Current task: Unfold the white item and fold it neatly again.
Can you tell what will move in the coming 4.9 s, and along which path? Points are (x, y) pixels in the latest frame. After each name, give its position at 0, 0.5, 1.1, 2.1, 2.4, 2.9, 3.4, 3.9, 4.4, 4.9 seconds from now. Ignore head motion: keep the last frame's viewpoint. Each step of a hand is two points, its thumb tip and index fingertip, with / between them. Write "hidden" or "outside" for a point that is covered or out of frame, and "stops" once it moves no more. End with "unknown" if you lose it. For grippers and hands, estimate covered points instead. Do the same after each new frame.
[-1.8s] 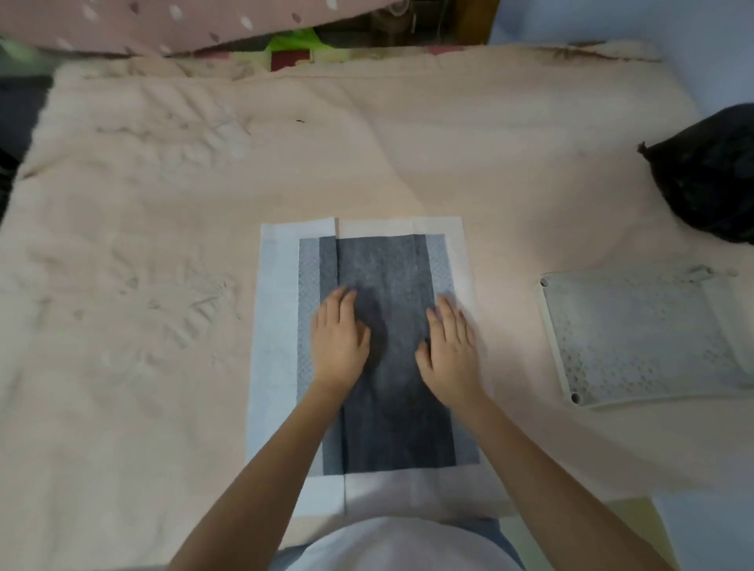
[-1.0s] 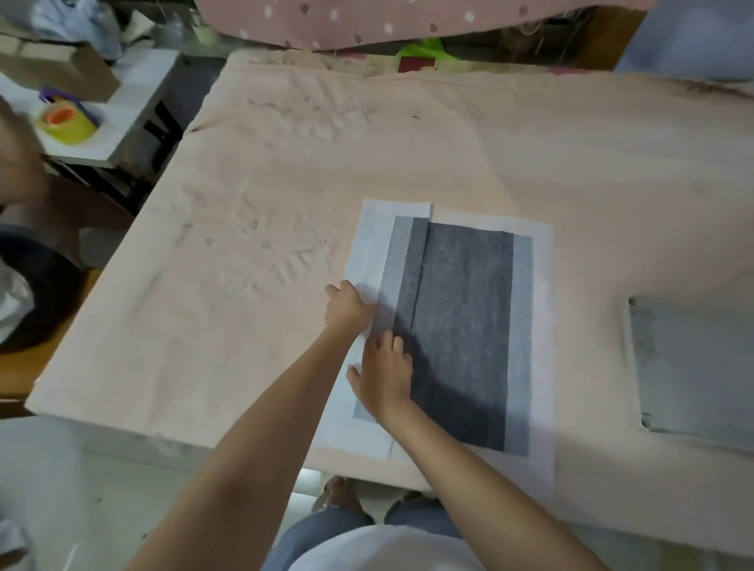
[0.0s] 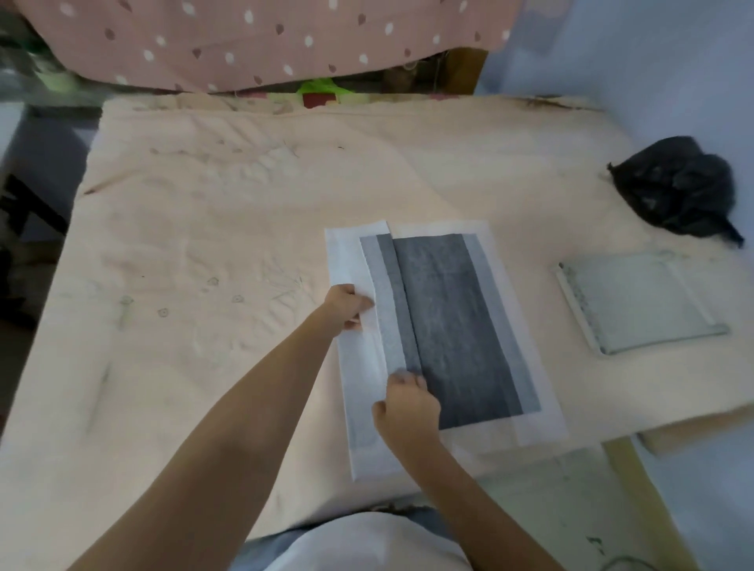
white pad with grey centre: (430, 336) (403, 342) (364, 344) (358, 336) (358, 339) (366, 341) (366, 350) (369, 353) (373, 356) (363, 324)
left hand: (371, 305)/(368, 299) (274, 299)/(271, 276) (198, 342)/(195, 339) (264, 399)/(259, 370) (336, 458)/(340, 415) (377, 489)/(374, 440) (359, 507)/(367, 462) (338, 510)/(359, 470) (327, 468)/(336, 453) (314, 356)/(297, 369)
right hand: (379, 395)/(392, 383) (275, 407)/(283, 392) (188, 449)/(210, 444) (292, 392)/(298, 358) (367, 426)/(367, 391) (417, 473)/(414, 426) (443, 483)/(430, 448) (461, 464)/(448, 452) (485, 429)/(473, 418) (439, 335)/(441, 343)

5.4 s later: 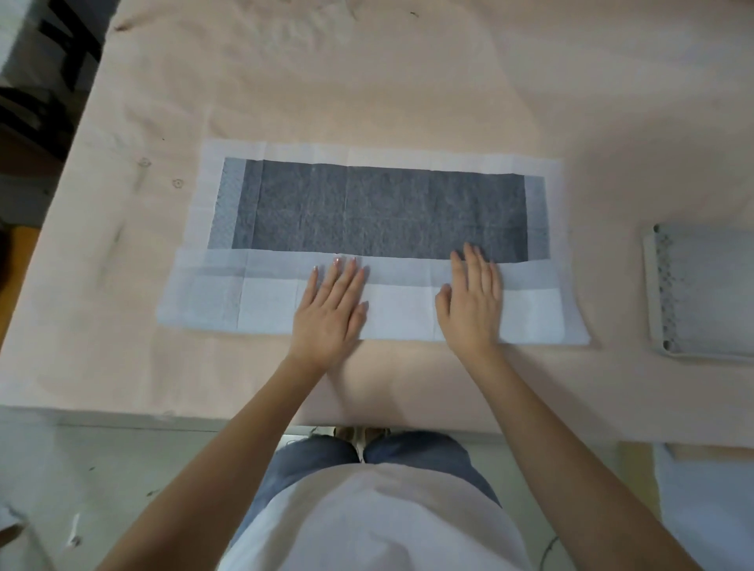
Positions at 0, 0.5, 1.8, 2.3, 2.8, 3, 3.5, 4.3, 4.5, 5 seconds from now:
left hand: (361, 301)/(360, 269) (369, 309)/(365, 276) (369, 311)/(365, 276) (364, 309)/(360, 276) (356, 296)/(349, 268) (343, 295)/(338, 267) (253, 287)/(247, 258) (330, 303)/(330, 274) (331, 300)/(332, 272) (354, 238)/(347, 211)
right hand: (451, 285)/(458, 258) (387, 298)/(398, 272) (524, 306)/(541, 281) (369, 300)/(377, 265) (369, 301)/(379, 266) (371, 299)/(380, 269) (373, 299)/(382, 269) (367, 303)/(378, 269) (371, 303)/(379, 274) (406, 238)/(410, 206)

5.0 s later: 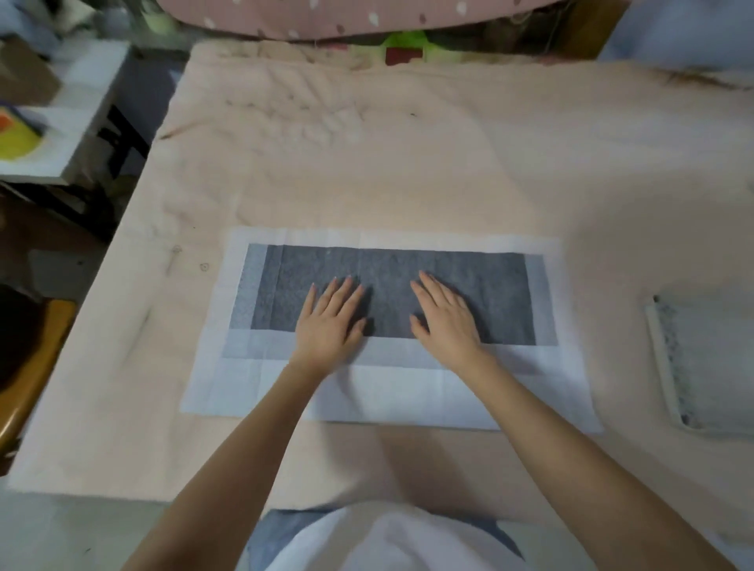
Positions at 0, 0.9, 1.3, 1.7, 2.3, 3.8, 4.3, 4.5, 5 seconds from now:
white pad with grey centre: (395, 326) (397, 325) (394, 328) (395, 354) (392, 364) (383, 363) (385, 361) (388, 363) (400, 364)
left hand: (365, 317)/(358, 290) (362, 253)/(347, 232) (344, 242)/(346, 232) (320, 311)/(328, 299) (316, 384)/(321, 366) (374, 329)/(368, 299) stops
right hand: (414, 314)/(416, 284) (424, 251)/(439, 239) (455, 240)/(449, 235) (476, 306)/(469, 304) (467, 380)/(466, 383) (460, 327)/(469, 300) (528, 330)/(544, 305) (537, 329)/(556, 308) (389, 323)/(399, 304)

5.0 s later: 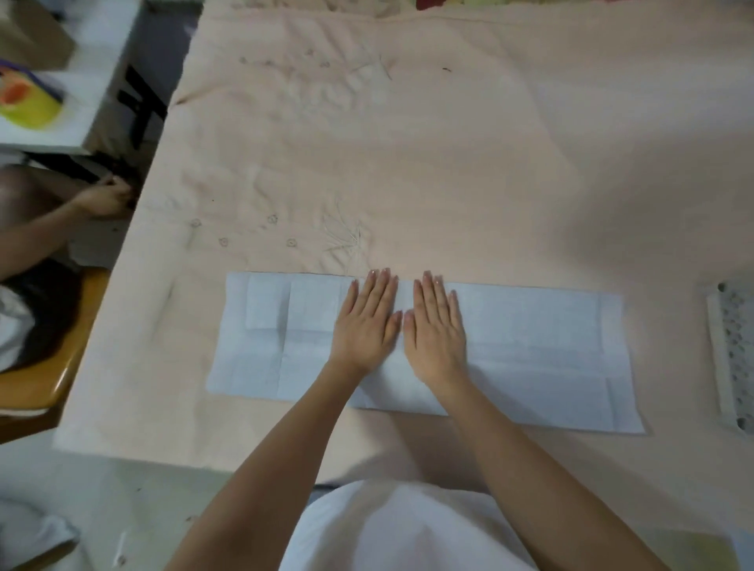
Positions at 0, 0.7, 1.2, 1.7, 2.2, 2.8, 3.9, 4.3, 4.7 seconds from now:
white pad with grey centre: (422, 350) (419, 348) (415, 347) (417, 349) (412, 351) (432, 364) (471, 359) (462, 356) (457, 354)
left hand: (396, 309)/(389, 284) (282, 298)/(276, 269) (236, 292)/(232, 265) (250, 301)/(223, 296) (247, 303)/(233, 310) (288, 293)/(289, 294) (406, 302)/(387, 320) (355, 324)/(349, 290) (343, 326)/(335, 294)
right hand: (412, 307)/(423, 286) (412, 316)/(425, 286) (400, 309)/(420, 277) (252, 420)/(272, 378) (255, 412)/(275, 370) (259, 384)/(283, 367) (391, 382)/(387, 392) (372, 378)/(371, 391) (354, 382)/(368, 400)

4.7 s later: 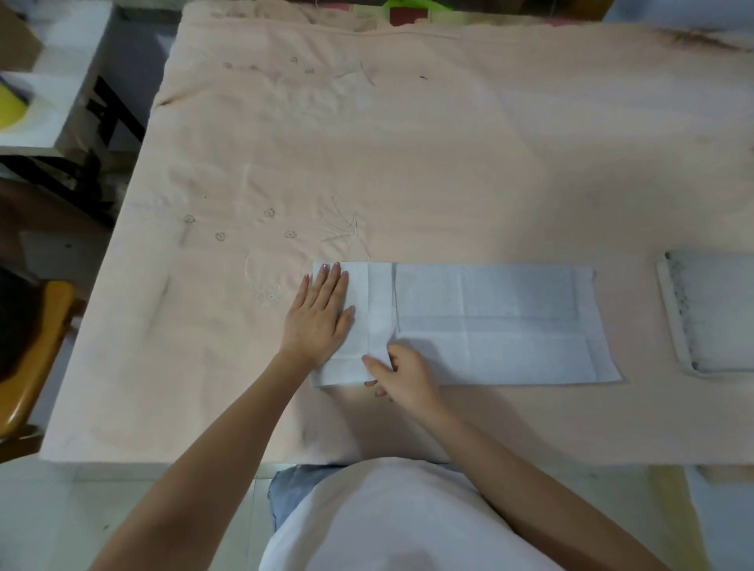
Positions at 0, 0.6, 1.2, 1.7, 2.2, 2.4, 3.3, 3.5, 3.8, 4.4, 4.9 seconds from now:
left hand: (350, 308)/(338, 280) (368, 295)/(357, 260) (367, 306)/(356, 270) (376, 315)/(363, 285) (378, 311)/(364, 284) (378, 311)/(365, 284) (378, 297)/(366, 272) (376, 297)/(364, 272) (343, 301)/(326, 275) (363, 337)/(349, 309) (363, 336)/(346, 312)
right hand: (366, 358)/(381, 373) (340, 350)/(347, 350) (404, 361)/(408, 369) (414, 334)/(429, 332) (406, 304)/(424, 316) (414, 290)/(432, 286) (386, 298)/(394, 268) (389, 298)/(399, 267) (392, 302)/(400, 268) (393, 302)/(398, 268) (375, 339)/(383, 311)

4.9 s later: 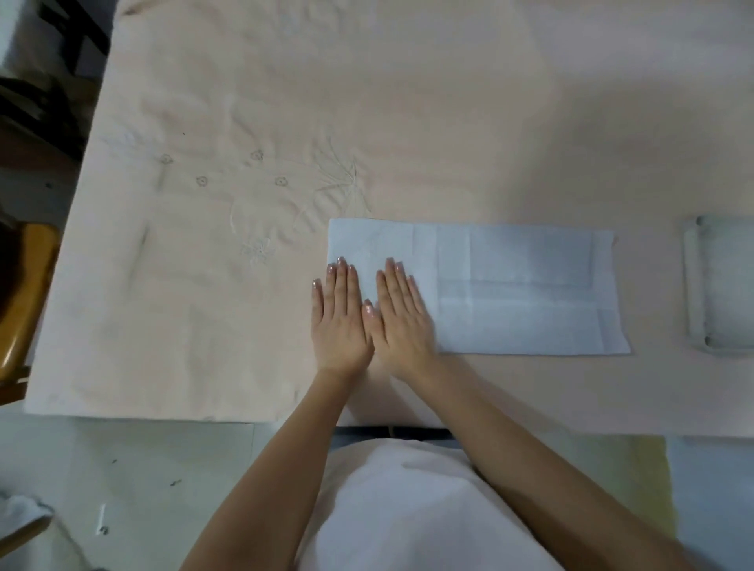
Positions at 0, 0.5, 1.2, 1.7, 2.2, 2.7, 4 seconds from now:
white pad with grey centre: (474, 288) (469, 290) (464, 291) (483, 293) (463, 299) (422, 292) (425, 290)
left hand: (360, 298)/(342, 271) (361, 300)/(343, 270) (534, 287)/(521, 269) (659, 278)/(601, 237) (573, 250)/(565, 246) (442, 257)/(434, 250) (460, 272)/(450, 236)
right hand: (372, 302)/(381, 271) (402, 302)/(402, 270) (605, 336)/(642, 341) (609, 341)/(629, 349) (566, 337)/(579, 338) (494, 308)/(493, 282) (489, 301)/(499, 265)

